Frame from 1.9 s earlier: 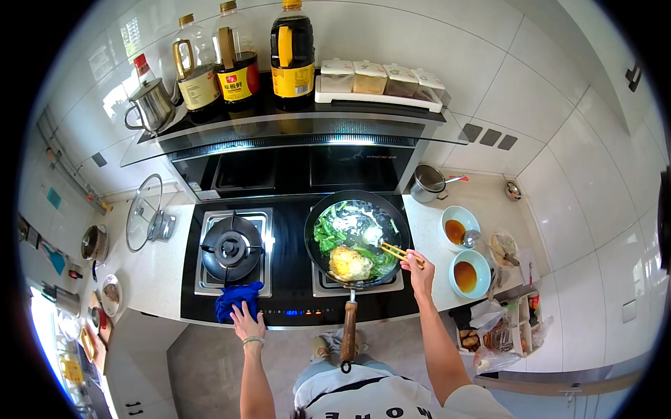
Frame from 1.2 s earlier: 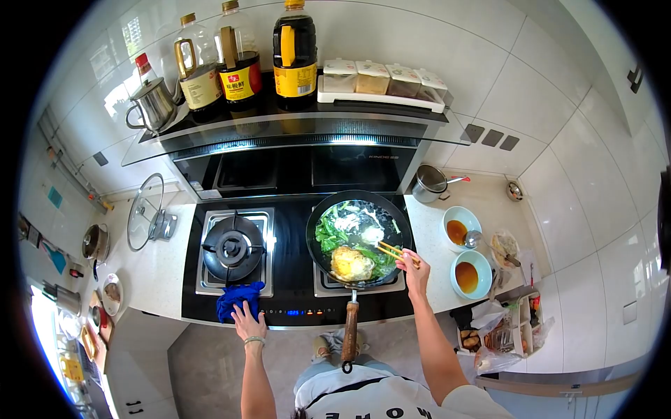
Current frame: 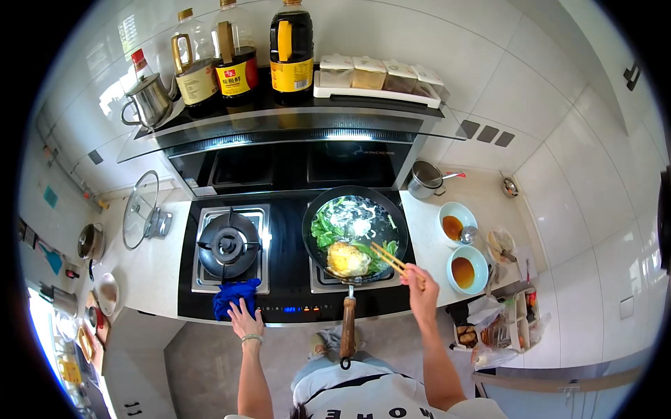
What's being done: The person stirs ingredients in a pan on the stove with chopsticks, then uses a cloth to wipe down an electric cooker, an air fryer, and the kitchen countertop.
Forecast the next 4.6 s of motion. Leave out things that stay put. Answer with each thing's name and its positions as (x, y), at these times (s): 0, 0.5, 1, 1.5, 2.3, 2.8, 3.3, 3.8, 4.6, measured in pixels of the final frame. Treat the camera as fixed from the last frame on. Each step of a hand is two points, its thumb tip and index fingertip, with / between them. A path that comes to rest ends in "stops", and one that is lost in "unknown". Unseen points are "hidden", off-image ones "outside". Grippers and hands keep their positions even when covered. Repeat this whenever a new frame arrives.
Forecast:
wooden chopsticks: (393, 261) (394, 264) (397, 273) (402, 266) (404, 268) (403, 271) (425, 269) (444, 267) (477, 266)
right hand: (410, 271)/(408, 265) (410, 280)/(407, 274) (414, 286)/(413, 278) (417, 286)/(416, 279) stops

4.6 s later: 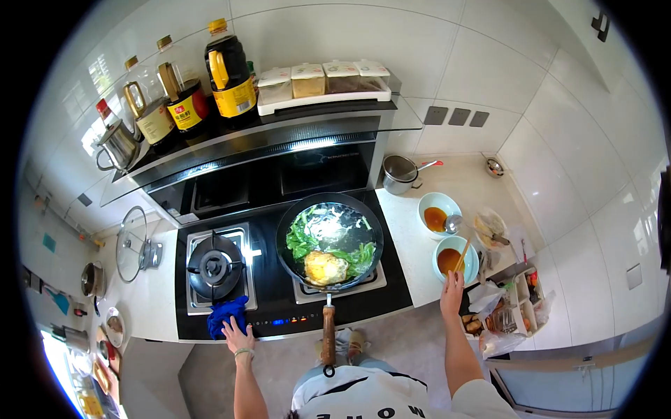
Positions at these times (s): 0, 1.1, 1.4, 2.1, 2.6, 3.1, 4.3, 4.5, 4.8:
wooden chopsticks: (462, 257) (458, 263) (460, 263) (416, 228) (315, 218) (302, 243) (369, 273) (373, 281) (456, 275)
blue cloth: (228, 315) (234, 319) (246, 327) (207, 357) (206, 370) (211, 364) (218, 339) (222, 332) (220, 330)
left hand: (249, 327)/(230, 316) (242, 323)/(236, 322) (234, 331)/(232, 333) (189, 375)/(184, 363) (191, 389)/(184, 376) (194, 382)/(188, 369) (197, 353)/(193, 341) (199, 346)/(196, 333) (199, 342)/(197, 330)
right hand: (448, 281)/(452, 270) (445, 292)/(451, 283) (446, 289)/(450, 277) (425, 240)/(422, 239) (332, 217)/(333, 216) (323, 243)/(323, 242) (395, 277)/(393, 277) (387, 282)/(383, 282) (449, 278)/(448, 275)

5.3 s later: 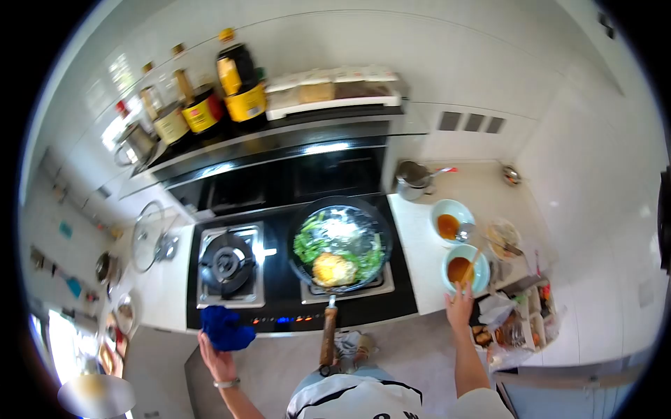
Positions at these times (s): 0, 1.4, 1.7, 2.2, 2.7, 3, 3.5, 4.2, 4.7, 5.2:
wooden chopsticks: (470, 270) outside hidden hidden hidden hidden hidden hidden hidden hidden
blue cloth: (226, 329) (194, 390) (160, 399) (126, 395) (99, 393) (90, 391) (117, 389) stops
gold rectangular tray: (106, 358) (106, 358) (106, 358) (106, 358) (106, 358) (106, 358) (107, 359) (99, 392) outside hidden
left hand: (202, 339)/(201, 325) outside/(173, 395) outside/(140, 408) outside outside outside outside (109, 417)/(111, 414) outside unknown
right hand: (447, 296)/(458, 283) (199, 389)/(202, 387) (146, 396)/(152, 396) (116, 395)/(123, 398) (91, 393)/(96, 395) (84, 392)/(87, 392) (113, 367)/(119, 373) (104, 393)/(106, 395) outside (111, 403)/(114, 404)

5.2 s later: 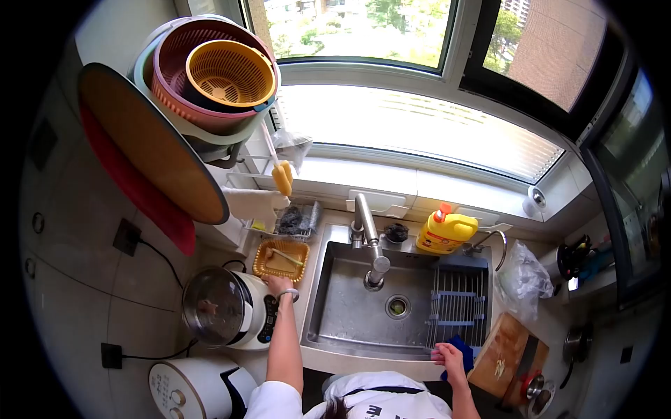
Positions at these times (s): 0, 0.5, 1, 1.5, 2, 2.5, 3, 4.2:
blue cloth: (460, 353) (457, 351) (403, 351) (273, 321) (270, 330) (268, 300) (271, 316) (268, 330)
left hand: (278, 275)/(266, 273) (308, 299)/(296, 289) (268, 354)/(255, 350) (247, 343)/(224, 343) (256, 342)/(232, 341) stops
right hand: (439, 346)/(433, 346) (435, 372)/(445, 351) (399, 347)/(393, 339) (283, 307)/(280, 291) (273, 347)/(262, 333) (259, 295)/(248, 276) (272, 307)/(268, 295) (271, 335)/(268, 325)

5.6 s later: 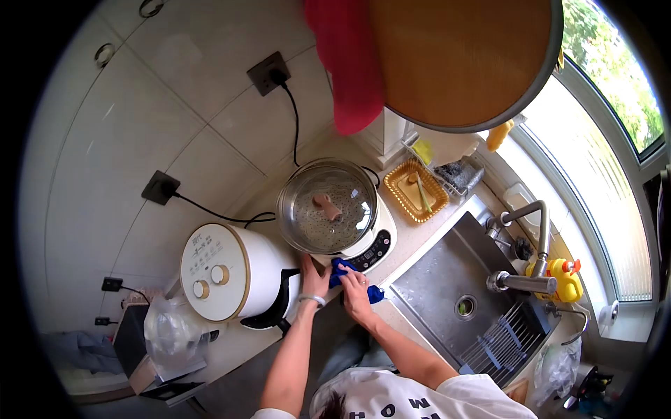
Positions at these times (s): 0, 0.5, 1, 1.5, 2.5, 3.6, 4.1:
blue cloth: (346, 274) (297, 255) (334, 273) (352, 299) (318, 203) (338, 155) (364, 171)
electric cooker with glass lid: (337, 216) (335, 216) (335, 216) (350, 240) (386, 281) stops
left hand: (330, 266)/(306, 248) (313, 262)/(295, 259) (326, 269)/(300, 259) (347, 294)/(324, 272) (311, 219)/(304, 199) (349, 163)/(346, 145) (353, 159)/(351, 151)
right hand: (344, 287)/(339, 276) (383, 268)/(386, 256) (398, 235)/(406, 229) (411, 248)/(401, 253) (440, 287)/(430, 286) (428, 295)/(434, 289) (433, 294)/(433, 292)

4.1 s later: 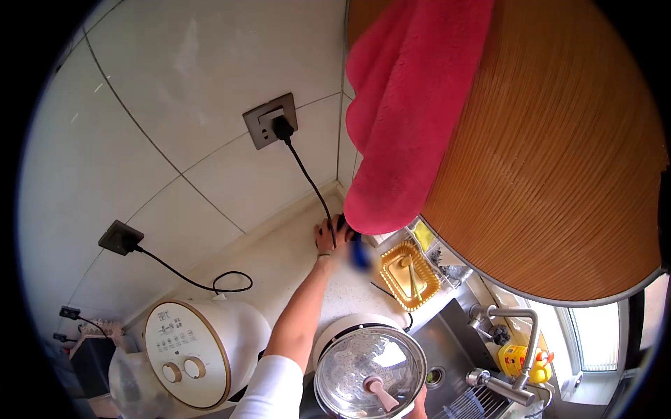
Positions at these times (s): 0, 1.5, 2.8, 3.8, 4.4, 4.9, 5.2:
blue cloth: (356, 247) (292, 343) (318, 348) (441, 341) (396, 384) (382, 412) outside
electric cooker with glass lid: (370, 369) (364, 362) (313, 261) stops
air fryer basket: (254, 401) (254, 401) (254, 401) (254, 401) (244, 392) (266, 417) outside
left hand: (346, 231)/(345, 221) (317, 368)/(308, 353) (318, 348)/(311, 339) (328, 344)/(309, 325) outside/(230, 411) outside outside
right hand: (409, 377)/(409, 372) (419, 365)/(407, 366) (343, 353)/(351, 332) (444, 338)/(450, 332) (402, 378)/(401, 374) (388, 409)/(388, 400) outside

